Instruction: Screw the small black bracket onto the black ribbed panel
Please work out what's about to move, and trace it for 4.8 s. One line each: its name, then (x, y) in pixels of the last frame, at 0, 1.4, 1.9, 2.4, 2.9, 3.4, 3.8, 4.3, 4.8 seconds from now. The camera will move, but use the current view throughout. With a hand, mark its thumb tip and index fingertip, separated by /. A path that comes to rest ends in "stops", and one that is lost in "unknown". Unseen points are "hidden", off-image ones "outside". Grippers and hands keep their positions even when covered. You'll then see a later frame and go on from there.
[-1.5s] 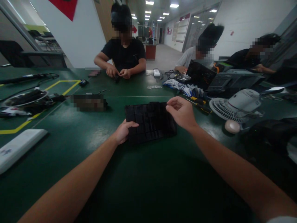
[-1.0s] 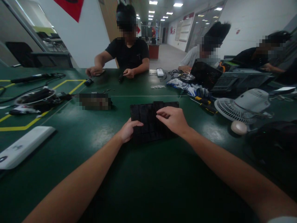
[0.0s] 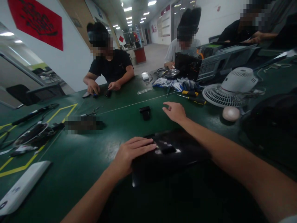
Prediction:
black ribbed panel: (169, 155) (154, 138) (156, 138) (156, 139) (156, 138) (154, 137) (153, 129) (147, 128) (146, 128)
small black bracket: (145, 113) (154, 119) (150, 128) (153, 129) (151, 130) (152, 128) (149, 117) hidden hidden
left hand: (147, 156)/(157, 145) (135, 133)/(143, 126) (136, 133)/(145, 126) (136, 133)/(145, 126) (135, 133)/(144, 126) (134, 133)/(144, 125) (134, 136)/(139, 131) (129, 139)/(130, 135) (129, 134)/(131, 129)
right hand: (164, 108)/(162, 104) (159, 120)/(152, 115) (151, 124)/(150, 117) (157, 130)/(151, 125) (156, 134)/(150, 128) (154, 133)/(150, 128) (143, 114)/(141, 111) unknown

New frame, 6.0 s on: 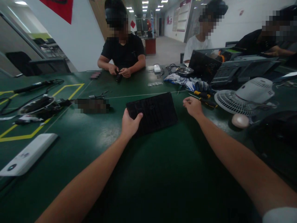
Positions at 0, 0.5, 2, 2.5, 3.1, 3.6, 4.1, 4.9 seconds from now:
small silver screw: (184, 103) (180, 105) (152, 107) (152, 107) stops
yellow and black screwdriver: (205, 102) (205, 102) (205, 102) (203, 101) (202, 99) (193, 103) (198, 95) (178, 98)
right hand: (184, 101)/(182, 101) (181, 106)/(179, 104) (154, 107)/(155, 107) (188, 95)/(189, 95) (199, 102)/(203, 96) (192, 106)/(193, 104) (196, 98)/(197, 96) (182, 97)/(177, 98)

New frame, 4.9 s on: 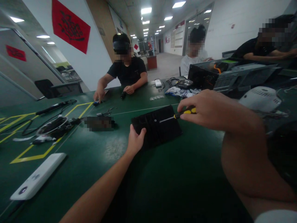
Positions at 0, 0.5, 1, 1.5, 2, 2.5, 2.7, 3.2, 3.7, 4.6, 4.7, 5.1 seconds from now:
yellow and black screwdriver: (179, 115) (176, 113) (172, 112) (173, 112) (171, 114) (171, 115) (172, 113) (173, 115) (177, 109) (173, 113) stops
right hand: (182, 114)/(178, 114) (178, 111)/(176, 113) (175, 111)/(174, 113) (175, 111)/(174, 112) (175, 113)/(171, 114) (179, 115)/(172, 113) (179, 113)/(174, 111) (174, 115)/(176, 112) (178, 108)/(177, 106) (174, 111)/(174, 111) (175, 112)/(173, 111) (179, 113)/(174, 111)

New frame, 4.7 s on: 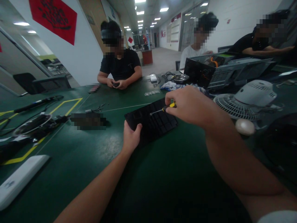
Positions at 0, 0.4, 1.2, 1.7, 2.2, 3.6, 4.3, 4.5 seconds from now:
yellow and black screwdriver: (166, 108) (167, 108) (169, 108) (168, 107) (168, 108) (169, 108) (177, 106) (173, 108)
right hand: (170, 108)/(168, 107) (173, 109)/(168, 107) (174, 108)/(174, 105) (173, 107)/(172, 104) (173, 108)/(170, 104) (170, 107)/(175, 107) (180, 108)/(179, 104) (179, 109)/(176, 104)

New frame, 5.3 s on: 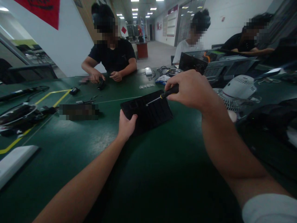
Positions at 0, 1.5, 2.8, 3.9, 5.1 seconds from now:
right hand: (170, 95)/(165, 91) (167, 97)/(163, 95) (171, 100)/(173, 97) (169, 100)/(167, 96) (174, 97)/(164, 95)

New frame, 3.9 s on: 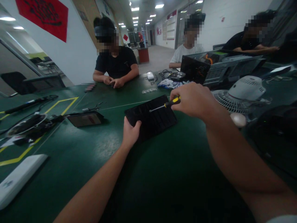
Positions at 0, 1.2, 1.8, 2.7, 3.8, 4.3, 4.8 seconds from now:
right hand: (173, 106)/(171, 101) (178, 102)/(168, 100) (171, 104)/(168, 102) (170, 102)/(173, 105) (172, 107)/(169, 105) (169, 103)/(175, 109) (174, 105)/(174, 105)

